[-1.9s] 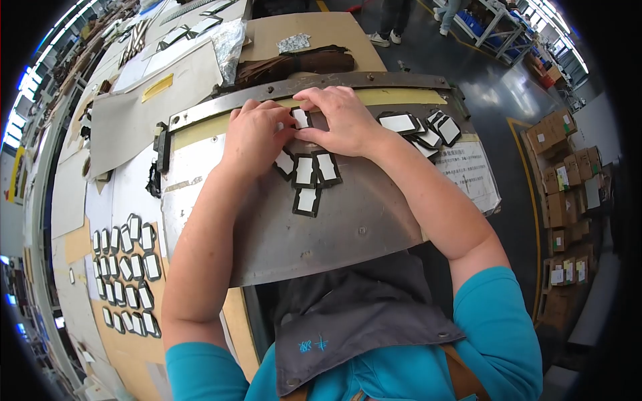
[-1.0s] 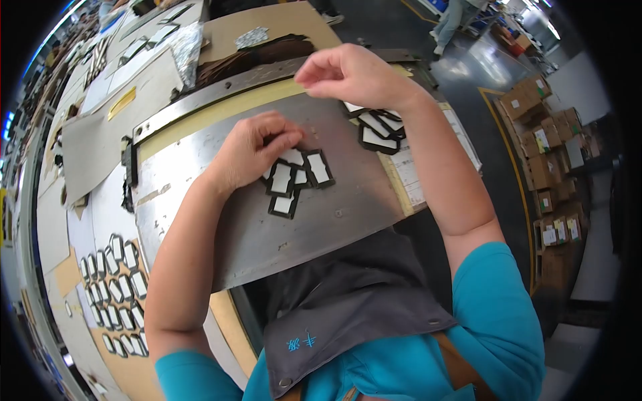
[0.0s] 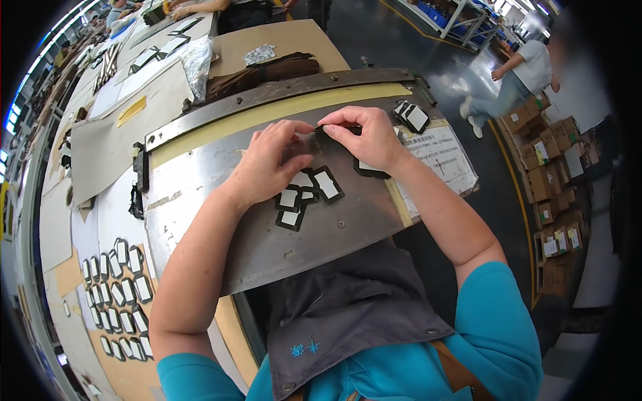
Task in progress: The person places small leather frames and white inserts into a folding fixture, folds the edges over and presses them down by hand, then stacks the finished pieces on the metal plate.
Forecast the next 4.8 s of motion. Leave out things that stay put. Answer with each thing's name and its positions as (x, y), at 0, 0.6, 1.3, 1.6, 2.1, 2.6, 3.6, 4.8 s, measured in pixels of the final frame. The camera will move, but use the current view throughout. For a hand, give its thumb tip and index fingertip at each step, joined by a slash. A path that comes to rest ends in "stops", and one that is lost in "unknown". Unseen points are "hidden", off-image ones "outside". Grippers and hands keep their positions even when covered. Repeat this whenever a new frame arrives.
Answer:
larger dark leather frame with white insert: (327, 128) (311, 133) (295, 92) (282, 100) (258, 114) (263, 110) (277, 117) (276, 102)
left hand: (305, 161)/(309, 133) (316, 169)/(319, 137) (330, 173)/(328, 156) (241, 106)/(237, 106) (246, 128)/(251, 120) (258, 135)/(257, 119) (263, 132)/(263, 127) (269, 122)/(260, 119)
right hand: (329, 130)/(322, 125) (336, 121)/(328, 116) (302, 69)/(296, 64) (255, 114)/(256, 112) (279, 129)/(267, 119) (281, 134)/(269, 116) (278, 122)/(278, 114) (274, 110)/(278, 101)

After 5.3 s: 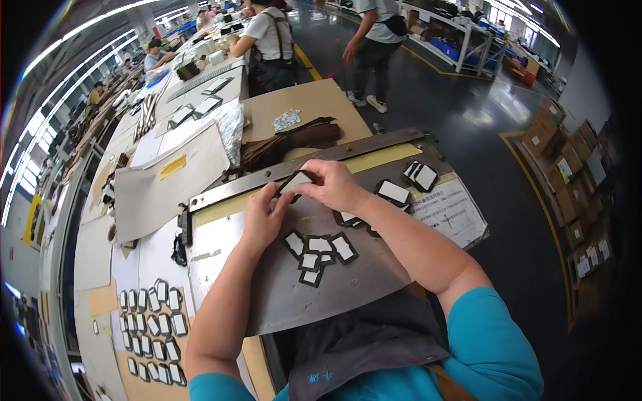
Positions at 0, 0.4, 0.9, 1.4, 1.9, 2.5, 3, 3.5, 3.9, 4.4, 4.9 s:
left hand: (291, 196)/(283, 199) (289, 192)/(282, 203) (288, 192)/(283, 204) (293, 195)/(279, 181) (292, 196)/(288, 190) (290, 195)/(288, 192) (285, 192)/(287, 188) (286, 193)/(284, 185) (288, 203)/(285, 183) (292, 208)/(291, 185) (300, 211)/(294, 186)
right hand: (298, 186)/(301, 179) (296, 182)/(301, 177) (297, 181)/(299, 171) (299, 176)/(298, 163) (299, 178)/(297, 166) (298, 184)/(296, 170) (302, 179)/(299, 164) (302, 185)/(298, 168) (306, 191)/(296, 171) (304, 192)/(295, 174) (305, 192)/(296, 177)

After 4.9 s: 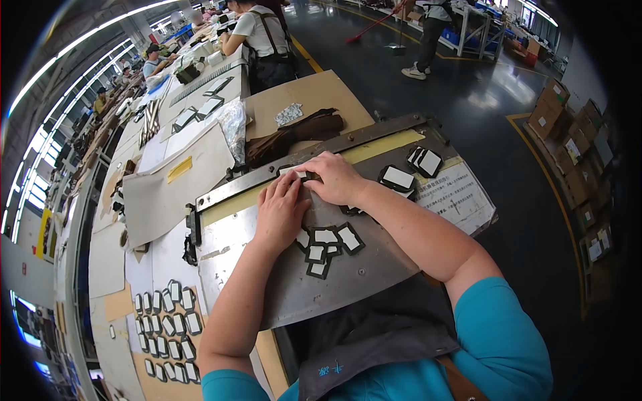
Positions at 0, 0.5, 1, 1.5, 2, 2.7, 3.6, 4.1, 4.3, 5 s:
larger dark leather frame with white insert: (293, 172) (294, 173) (295, 173) (295, 172) (295, 173) (295, 174) (293, 176) (294, 175) (294, 174) (302, 190)
left hand: (305, 204)/(297, 180) (307, 204)/(298, 180) (310, 205)/(299, 178) (311, 205)/(299, 179) (312, 207)/(299, 179) (315, 209)/(299, 181) (309, 204)/(296, 183) (306, 200)/(294, 180) (307, 199)/(294, 181) (299, 201)/(301, 193)
right hand: (308, 185)/(299, 170) (308, 184)/(300, 167) (307, 181)/(303, 167) (308, 181)/(302, 167) (308, 182)/(301, 167) (312, 181)/(306, 166) (312, 192)/(302, 180) (311, 197)/(302, 181) (309, 196)/(301, 180) (307, 186)/(308, 179)

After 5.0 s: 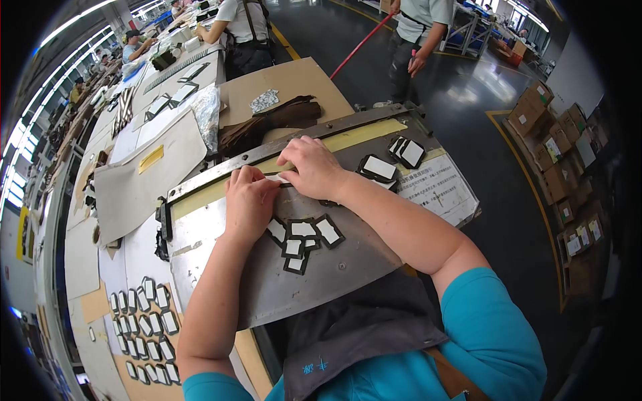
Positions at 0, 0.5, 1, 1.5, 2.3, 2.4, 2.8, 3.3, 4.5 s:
larger dark leather frame with white insert: (278, 179) (273, 184) (271, 178) (269, 180) (275, 184) (283, 190) (283, 190) (279, 185) (261, 158)
left hand: (274, 191)/(277, 183) (278, 191)/(272, 179) (278, 179)/(278, 176) (279, 178)/(281, 180) (283, 182)/(286, 188) (288, 187)/(293, 191) (285, 184)/(291, 188) (279, 175)/(288, 177) (257, 168)/(258, 172)
right hand: (283, 176)/(285, 168) (279, 186)/(283, 176) (275, 180)/(278, 174) (287, 172)/(279, 169) (279, 164)/(286, 168) (275, 158)/(285, 170) (274, 170)/(284, 176) (272, 162)/(277, 168) (280, 162)/(283, 162)

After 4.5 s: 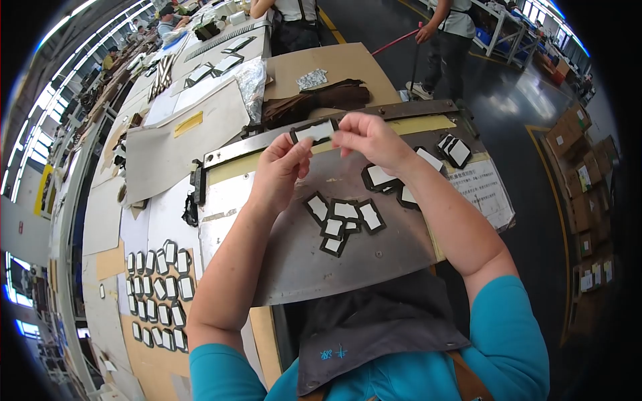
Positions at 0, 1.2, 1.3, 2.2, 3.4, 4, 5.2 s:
larger dark leather frame with white insert: (314, 132) (337, 173) (336, 174) (337, 178) (333, 164) (332, 163) (320, 150)
left hand: (309, 141)/(308, 146) (330, 162)/(329, 166) (331, 164)/(328, 170) (331, 164)/(326, 171) (311, 146)/(315, 153) (309, 141)/(313, 154) (314, 165)/(321, 155)
right hand: (333, 139)/(336, 139) (326, 149)/(329, 155) (326, 151)/(328, 157) (323, 155)/(329, 161) (327, 140)/(332, 145) (327, 141)/(333, 146) (330, 160)/(321, 151)

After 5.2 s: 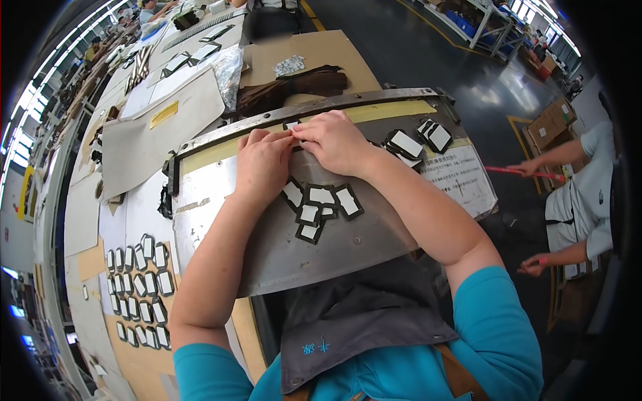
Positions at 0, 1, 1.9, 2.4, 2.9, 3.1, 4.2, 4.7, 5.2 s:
larger dark leather frame with white insert: (295, 134) (292, 136) (300, 142) (282, 126) (293, 133) (294, 133) hidden (282, 159) hidden
left hand: (289, 150)/(295, 140) (286, 146)/(291, 135) (293, 152)/(291, 144) (288, 139)/(286, 132) (287, 136)/(282, 133) (287, 136)/(282, 133) (286, 155)/(287, 151) (274, 153)/(273, 149) unknown
right hand: (305, 144)/(296, 136) (303, 149)/(296, 135) (310, 140)/(292, 126) (310, 139)/(305, 132) (436, 148)/(423, 141) (467, 170)/(463, 161) (466, 148)/(466, 138) (467, 150)/(462, 141) unknown

